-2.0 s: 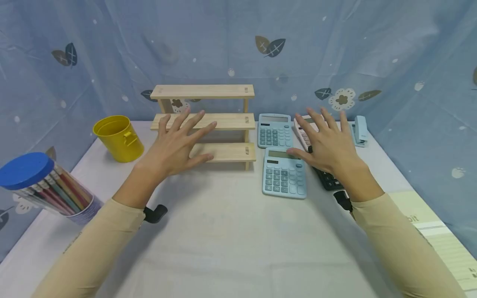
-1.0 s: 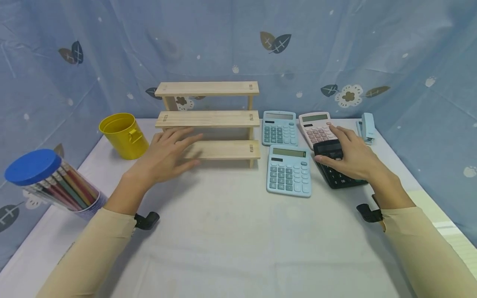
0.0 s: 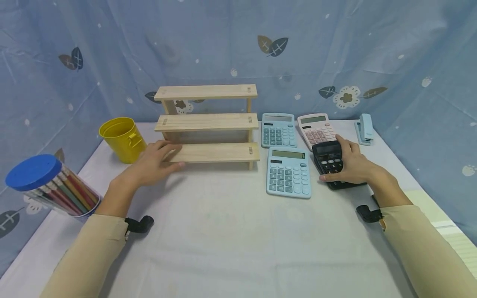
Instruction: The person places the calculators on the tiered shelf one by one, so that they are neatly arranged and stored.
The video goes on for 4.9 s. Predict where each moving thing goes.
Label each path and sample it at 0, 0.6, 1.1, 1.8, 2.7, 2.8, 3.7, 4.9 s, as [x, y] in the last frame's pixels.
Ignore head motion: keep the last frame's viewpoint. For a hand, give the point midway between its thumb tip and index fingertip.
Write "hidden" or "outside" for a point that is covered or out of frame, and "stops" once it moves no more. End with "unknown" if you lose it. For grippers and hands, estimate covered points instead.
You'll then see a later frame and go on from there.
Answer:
black calculator: [337, 164] [336, 163] [335, 153] [314, 142] [279, 120] [274, 116] [234, 98] [202, 89]
left hand: [182, 155] [173, 151] stops
right hand: [332, 156] [335, 155] [335, 145] [314, 135] [278, 114] [274, 110] [231, 92] [196, 87]

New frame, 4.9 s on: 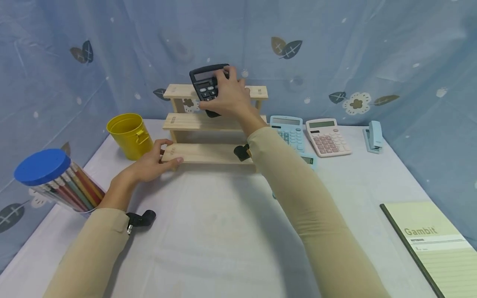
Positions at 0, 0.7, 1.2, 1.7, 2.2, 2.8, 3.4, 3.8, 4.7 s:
black calculator: [214, 89] [212, 86] [199, 84] stops
right hand: [207, 86] [206, 92] [201, 89] [196, 89] [195, 89] [205, 92] [231, 109] [253, 129] [281, 159]

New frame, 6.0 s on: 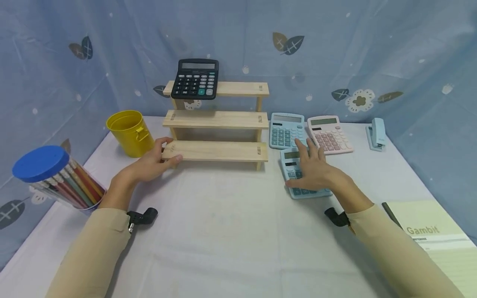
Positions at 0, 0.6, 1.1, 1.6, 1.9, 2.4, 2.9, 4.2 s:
light blue calculator: [304, 172] [307, 171] [308, 159] [305, 142] [301, 128] [285, 117] [267, 99] [247, 85]
right hand: [293, 161] [302, 167] [308, 153] [306, 136] [302, 125] [285, 112] [265, 93] [237, 85]

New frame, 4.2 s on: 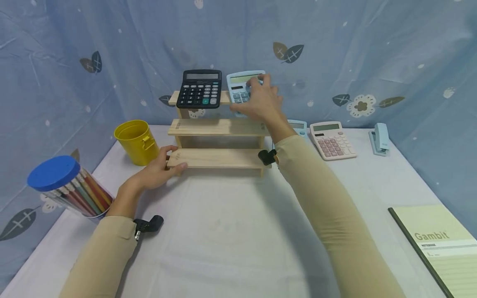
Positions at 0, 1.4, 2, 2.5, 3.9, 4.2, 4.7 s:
right hand: [240, 93] [237, 93] [237, 90] [241, 94] [296, 122] [306, 123] [317, 127]

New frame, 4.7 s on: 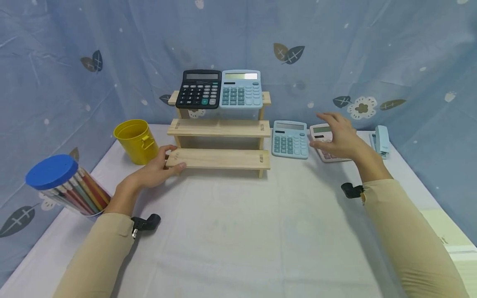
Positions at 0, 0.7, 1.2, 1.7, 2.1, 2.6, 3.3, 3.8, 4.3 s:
pink calculator: [332, 142] [332, 142] [331, 142] [332, 144] [333, 135] [333, 125] [332, 121] [321, 122] [303, 131]
right hand: [316, 129] [324, 135] [328, 141] [333, 138] [335, 130] [335, 120] [338, 117] [327, 121] [308, 130]

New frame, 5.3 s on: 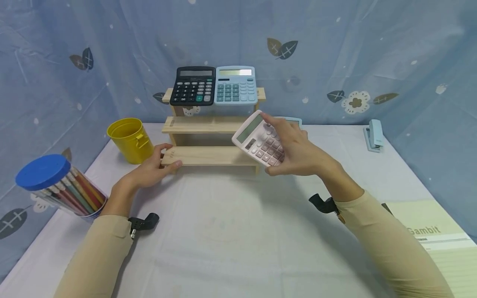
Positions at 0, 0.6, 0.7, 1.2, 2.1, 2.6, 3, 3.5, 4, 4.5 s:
pink calculator: [263, 142] [244, 143] [240, 142] [230, 134] [209, 122] [204, 124] [198, 122] [192, 120] stops
right hand: [265, 144] [245, 144] [242, 142] [232, 132] [209, 129] [208, 130] [203, 125] [196, 122] stops

